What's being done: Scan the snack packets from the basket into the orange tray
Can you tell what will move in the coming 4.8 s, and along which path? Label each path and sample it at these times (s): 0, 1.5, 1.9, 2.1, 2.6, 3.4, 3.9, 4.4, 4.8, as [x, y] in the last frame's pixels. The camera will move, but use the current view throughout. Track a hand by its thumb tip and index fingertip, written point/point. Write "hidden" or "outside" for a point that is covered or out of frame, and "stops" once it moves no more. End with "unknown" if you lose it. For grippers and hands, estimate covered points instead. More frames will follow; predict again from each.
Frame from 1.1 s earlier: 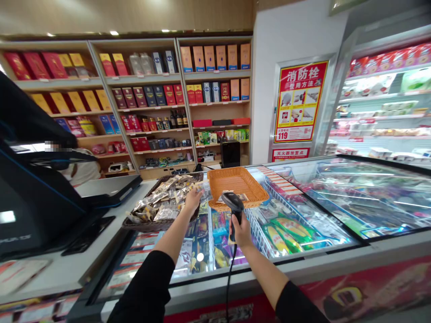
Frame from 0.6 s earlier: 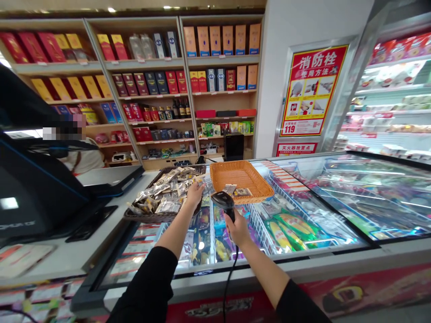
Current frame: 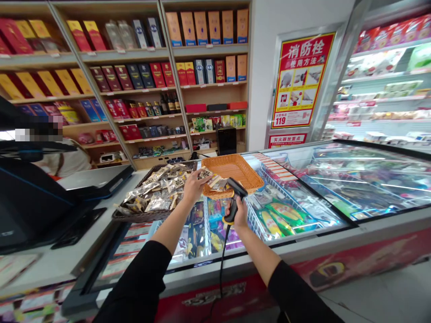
black and yellow barcode scanner: [236, 196] [223, 203] [219, 201] [218, 201] [222, 201] [224, 201] [225, 200] [217, 201] [218, 201]
small clear snack packet: hidden [178, 178] [190, 180] [190, 180] [190, 179] hidden hidden hidden hidden
small clear snack packet: hidden hidden hidden hidden hidden [177, 182] [187, 181] stops
left hand: [205, 181]/[211, 176] [181, 178]/[178, 173] [196, 180]/[193, 175] [196, 180]/[194, 176] [195, 179]/[194, 174] [183, 187]/[182, 179] [186, 176]/[188, 179] unknown
right hand: [237, 196]/[234, 202] [224, 205]/[224, 208] [217, 209]/[217, 212] [216, 210]/[216, 212] [221, 205]/[222, 209] [224, 203]/[224, 207] [222, 206]/[222, 209] [215, 209]/[216, 213] [215, 209]/[216, 212]

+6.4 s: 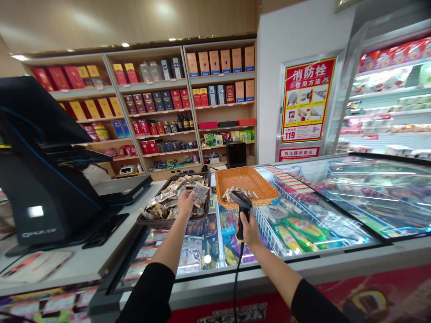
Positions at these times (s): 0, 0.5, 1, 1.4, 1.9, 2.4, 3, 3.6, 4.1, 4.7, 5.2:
black and yellow barcode scanner: [242, 208] [234, 210] [233, 211] [255, 205] [241, 208] [242, 209] [230, 211] [231, 211] [251, 207] [232, 202] [233, 205]
small clear snack packet: [199, 194] [206, 189] [210, 191] [236, 191] hidden hidden hidden hidden hidden hidden hidden
small clear snack packet: hidden hidden hidden hidden [196, 197] [203, 196] [206, 191] [205, 192] hidden hidden hidden
left hand: [194, 192]/[193, 192] [204, 195]/[203, 191] [205, 197]/[208, 193] [225, 197]/[233, 190] [201, 204]/[195, 196] [204, 198]/[200, 194] [210, 192]/[210, 187] [209, 193]/[208, 188] unknown
right hand: [241, 212]/[240, 217] [233, 217]/[232, 221] [231, 218]/[231, 221] [255, 207]/[252, 211] [240, 209]/[239, 214] [241, 211]/[240, 216] [229, 220]/[229, 222] [231, 218]/[232, 223] [254, 207]/[249, 214] [234, 203]/[233, 208] [233, 205]/[233, 210]

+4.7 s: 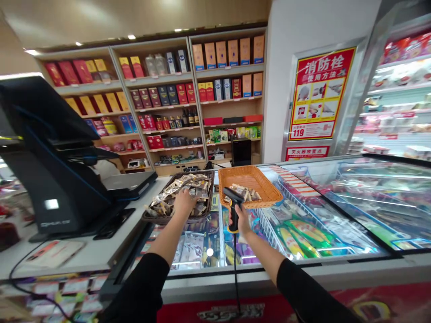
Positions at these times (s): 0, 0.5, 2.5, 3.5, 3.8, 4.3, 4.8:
black and yellow barcode scanner: [234, 204] [235, 207] [253, 200] [230, 208] [228, 209] [233, 208] [264, 201]
small clear snack packet: hidden hidden hidden [198, 186] [204, 190] [206, 189] [243, 191]
right hand: [236, 205]/[235, 209] [235, 207]/[234, 212] [258, 201]/[250, 205] [230, 213]/[231, 217] [226, 216]/[227, 218] [233, 210]/[234, 215] [265, 201]/[261, 206]

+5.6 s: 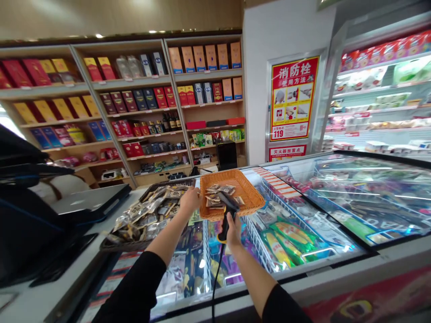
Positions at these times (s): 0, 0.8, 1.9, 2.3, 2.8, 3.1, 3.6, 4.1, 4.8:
black and yellow barcode scanner: [228, 211] [214, 217] [216, 217] [224, 214] [245, 208] [225, 213] [217, 223] [220, 219] [233, 212]
small clear snack packet: hidden [189, 199] [197, 198] [199, 195] [228, 200] hidden hidden hidden hidden
small clear snack packet: hidden hidden hidden hidden hidden hidden [170, 206] [198, 198] [201, 191]
left hand: [202, 199]/[202, 195] [186, 197]/[187, 196] [198, 206]/[199, 198] [194, 205]/[198, 195] [225, 204]/[228, 202] [166, 223]/[171, 215] [170, 216]/[169, 209] [195, 208]/[199, 201] [201, 200]/[199, 191]
right hand: [229, 212]/[228, 217] [213, 228]/[214, 230] [214, 227]/[215, 231] [225, 219]/[224, 222] [249, 210]/[240, 217] [229, 214]/[223, 222] [219, 223]/[216, 229] [221, 220]/[221, 224] [237, 212]/[228, 217]

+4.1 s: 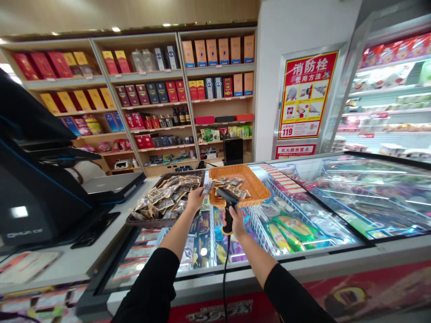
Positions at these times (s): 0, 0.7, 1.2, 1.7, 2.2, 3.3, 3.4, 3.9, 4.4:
black and yellow barcode scanner: [229, 205] [241, 200] [241, 199] [241, 199] [227, 204] [228, 205] [228, 204] [237, 201] [252, 199]
small clear snack packet: hidden hidden hidden [194, 183] [209, 190] [209, 190] [209, 191] [208, 188] hidden
left hand: [205, 195]/[209, 189] [210, 189]/[209, 181] [200, 194]/[203, 192] [197, 185]/[193, 189] [209, 193]/[210, 191] [208, 193]/[210, 192] [208, 193]/[210, 192] [207, 191]/[209, 188] unknown
right hand: [230, 206]/[229, 210] [244, 200]/[235, 204] unknown

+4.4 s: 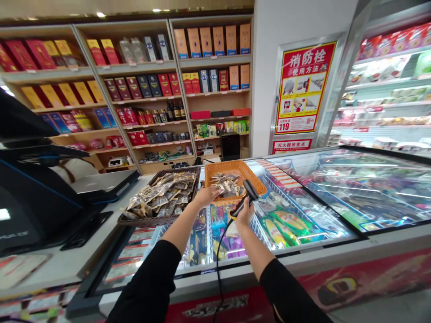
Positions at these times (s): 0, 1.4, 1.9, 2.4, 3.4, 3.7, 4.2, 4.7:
black and yellow barcode scanner: [247, 196] [228, 201] [229, 200] [218, 201] [243, 197] [235, 196] [224, 199] [215, 201]
small clear snack packet: hidden [183, 197] [185, 199] [198, 194] [220, 186] hidden hidden hidden
small clear snack packet: hidden hidden hidden hidden hidden [176, 195] [193, 183] [195, 185]
right hand: [247, 196]/[245, 201] [227, 202]/[227, 207] [227, 202]/[227, 207] [216, 210]/[217, 212] [243, 197]/[242, 202] [235, 197]/[234, 201] [221, 206]/[222, 209] [214, 210]/[215, 211]

